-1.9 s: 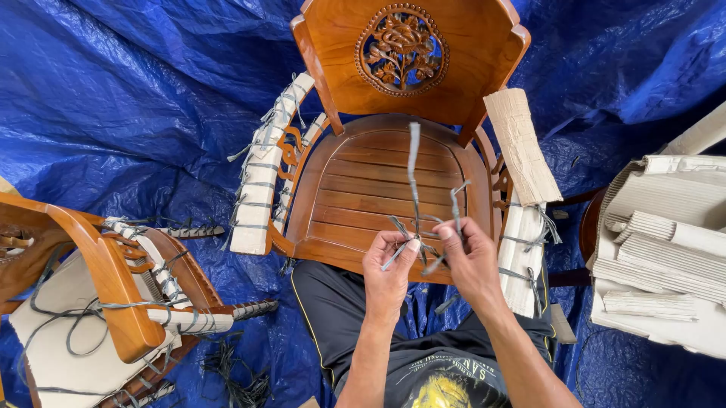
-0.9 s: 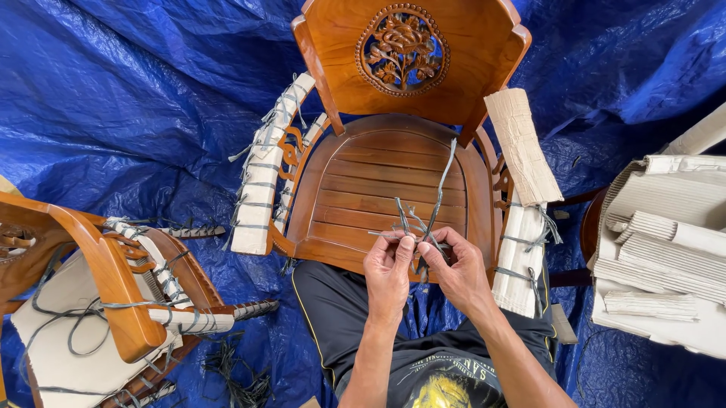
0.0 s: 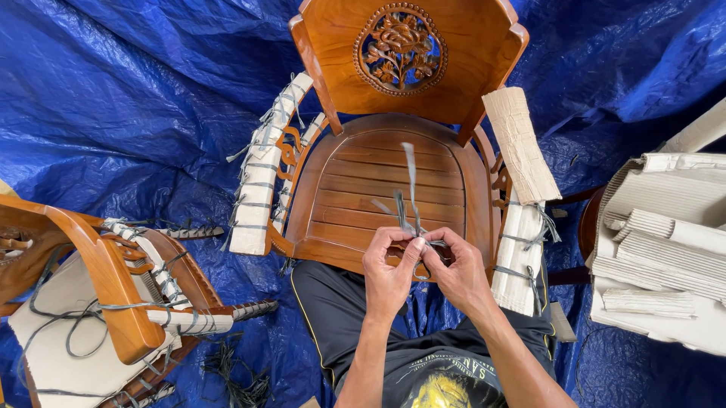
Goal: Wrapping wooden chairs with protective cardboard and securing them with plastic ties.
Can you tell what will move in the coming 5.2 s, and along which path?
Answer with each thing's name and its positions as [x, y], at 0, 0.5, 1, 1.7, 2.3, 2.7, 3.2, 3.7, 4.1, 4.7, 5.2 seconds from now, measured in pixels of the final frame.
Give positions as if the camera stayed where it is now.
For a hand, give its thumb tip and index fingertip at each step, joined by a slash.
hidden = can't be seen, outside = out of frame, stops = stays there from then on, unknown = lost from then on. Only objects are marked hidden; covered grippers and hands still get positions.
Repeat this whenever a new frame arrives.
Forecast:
tangled bunch of gray plastic ties: [417, 232] [419, 232] [419, 232] [423, 234] [435, 227] [434, 230] [429, 234] [427, 232] [449, 226] [444, 206] [390, 197]
gray plastic tie: hidden hidden hidden hidden [389, 245] [410, 254] [435, 265] [391, 236] [381, 234] [325, 234] [360, 202]
left hand: [421, 241]/[413, 238] [419, 239]/[410, 236] [415, 237]/[410, 235] [423, 241]/[412, 238] [417, 242]/[413, 240] [428, 242]/[421, 233] [430, 243]/[419, 231] [417, 239]/[413, 237] [382, 236]/[385, 234] [303, 236]/[306, 231] [359, 204]/[357, 200]
right hand: [423, 245]/[422, 245] [423, 242]/[428, 243] [423, 244]/[427, 244] [423, 243]/[431, 248] [435, 235]/[438, 243] [433, 237]/[439, 244] [429, 242]/[436, 242] [427, 240]/[429, 243] [448, 232]/[451, 238] [443, 210]/[446, 215] [426, 178]/[419, 171]

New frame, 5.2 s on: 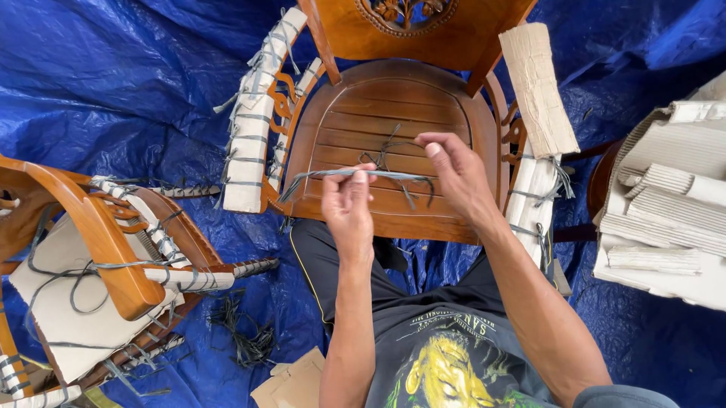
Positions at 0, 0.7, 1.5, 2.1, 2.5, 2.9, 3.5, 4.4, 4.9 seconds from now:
curved brown cardboard piece: [538, 90] [538, 90] [550, 78] [567, 70] [542, 82] [534, 78] [543, 73] [546, 61] [552, 56]
gray plastic tie: [361, 172] [675, 130] hidden hidden hidden hidden hidden hidden hidden
left hand: [360, 175]/[358, 170] [404, 174]/[402, 168] [581, 111]/[542, 69] [594, 116]/[564, 73] [517, 176]/[502, 149] [450, 133]/[444, 107] [519, 84]/[528, 58] [525, 63]/[506, 85] [536, 60]/[511, 86]
right hand: [435, 144]/[426, 137] [685, 159]/[666, 169] [548, 74]/[544, 88] [575, 64]/[560, 79] [556, 73]/[548, 87] [550, 65]/[540, 82] [552, 58]/[537, 72] [564, 47]/[554, 81] [566, 44]/[573, 58]

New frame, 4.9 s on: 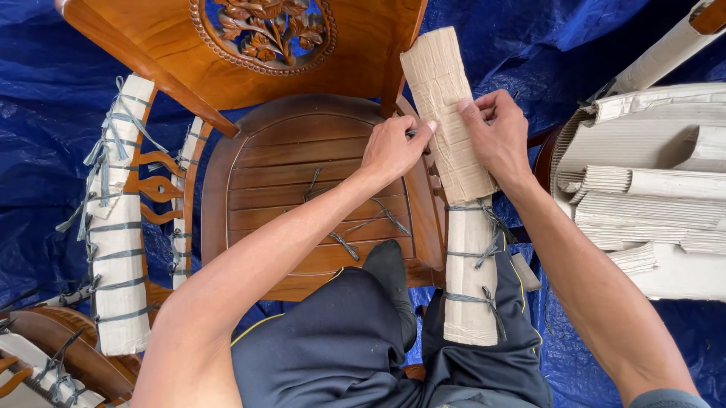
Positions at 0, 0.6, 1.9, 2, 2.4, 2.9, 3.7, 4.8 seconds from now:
curved brown cardboard piece: [450, 117] [449, 129] [451, 123] [451, 122] [454, 124] [452, 126] [439, 126] [441, 131]
gray plastic tie: hidden hidden [482, 127] [480, 123] [477, 105] [438, 109] [441, 102] hidden
left hand: [435, 123]/[418, 146] [433, 133]/[415, 96] [462, 136]/[452, 95] [462, 133]/[451, 95] [463, 135]/[453, 97] [453, 113]/[455, 108] [449, 110]/[439, 113] [496, 73]/[506, 50]
right hand: [460, 103]/[473, 112] [453, 102]/[457, 97] [481, 114]/[467, 100] [481, 115]/[468, 100] [484, 97]/[470, 92] [450, 107]/[451, 108] [445, 122]/[460, 99] [439, 115]/[439, 115]

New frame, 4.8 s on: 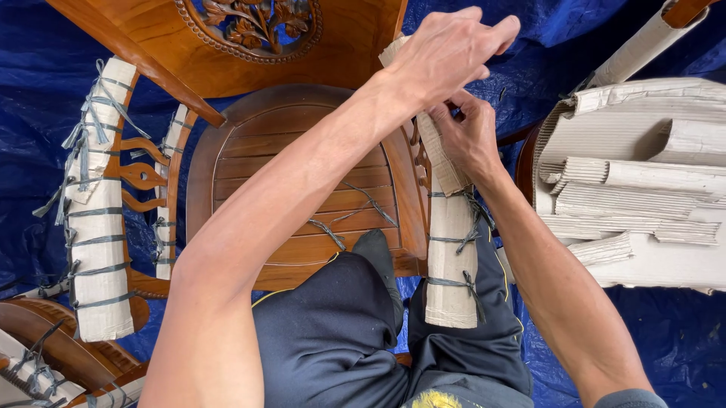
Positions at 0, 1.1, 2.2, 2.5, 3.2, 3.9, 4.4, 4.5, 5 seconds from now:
curved brown cardboard piece: [431, 120] [445, 119] [442, 117] [442, 124] [445, 120] stops
gray plastic tie: hidden [435, 113] [456, 106] [450, 108] [452, 106] [446, 96] [440, 99] [435, 104] [437, 110]
left hand: [486, 61]/[496, 37] [437, 113]/[440, 86] [430, 82]/[433, 100] [418, 88]/[413, 106] [417, 83]/[417, 101] [441, 111]/[429, 118] [443, 66]/[443, 75] [422, 81]/[437, 73] [441, 106]/[437, 79]
right hand: [429, 103]/[429, 104] [449, 110]/[449, 100] [466, 95]/[463, 104] [477, 89]/[469, 102] [467, 122]/[461, 110] [446, 93]/[445, 96] [441, 99]/[437, 100] [441, 101]/[439, 105] [448, 111]/[450, 99]

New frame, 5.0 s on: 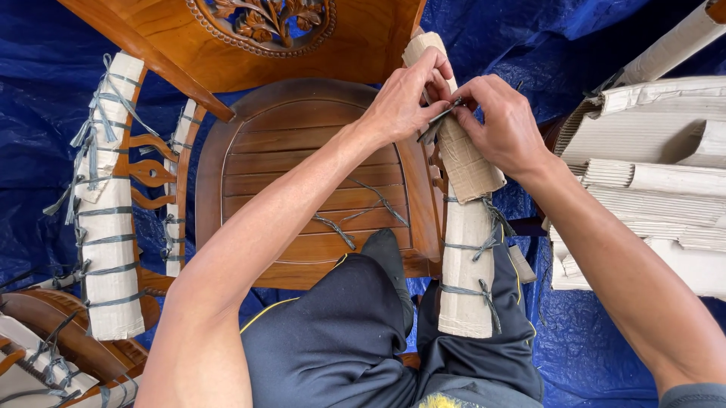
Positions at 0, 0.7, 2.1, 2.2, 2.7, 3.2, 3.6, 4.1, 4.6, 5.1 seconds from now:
tangled bunch of gray plastic ties: [327, 219] [327, 219] [301, 210] [302, 208] [312, 192] [293, 181] [290, 175] [301, 159] stops
gray plastic tie: hidden hidden [346, 237] [347, 237] [305, 172] [274, 149] [295, 185] [326, 162] [325, 175] [364, 180]
left hand: [449, 104]/[446, 77] [445, 101]/[448, 95] [334, 236]/[340, 227] [341, 232]/[340, 227] [301, 168]/[298, 168] [270, 152]/[276, 143] [271, 155]/[269, 142] [329, 172]/[339, 165] [321, 170]/[334, 159] [352, 175]/[357, 166]
right hand: [456, 110]/[458, 98] [453, 100]/[464, 96] [495, 131]/[493, 120] [497, 130]/[494, 121] [494, 133]/[492, 126] [492, 132]/[489, 125] [492, 133]/[490, 123] [347, 199]/[352, 158] [374, 202]/[374, 195] [388, 200]/[383, 211]

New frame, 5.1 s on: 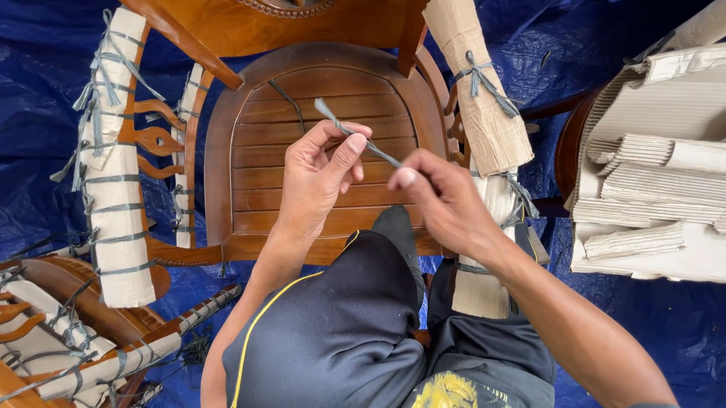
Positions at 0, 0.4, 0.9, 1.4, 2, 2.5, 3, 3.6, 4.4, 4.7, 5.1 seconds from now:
gray plastic tie: [374, 150] [613, 6] [442, 70] [441, 54] [453, 19] [454, 18] [459, 19] [462, 41] [475, 34] stops
left hand: [362, 143]/[367, 134] [402, 113]/[407, 102] [446, 73]/[445, 55] [424, 59]/[409, 70] [449, 27]/[444, 23] outside [451, 31]/[449, 25] [452, 44]/[447, 47] [432, 33]/[444, 39] [432, 31]/[442, 43] [434, 38]/[442, 51]
right hand: [400, 172]/[393, 185] [621, 15]/[593, 37] [474, 67]/[477, 48] [520, 16]/[500, 19] [463, 15]/[457, 11] [456, 20]/[454, 25] [463, 14]/[459, 27] [472, 40]/[469, 31] [492, 30]/[500, 30] [502, 17]/[512, 20] [498, 19]/[497, 13]

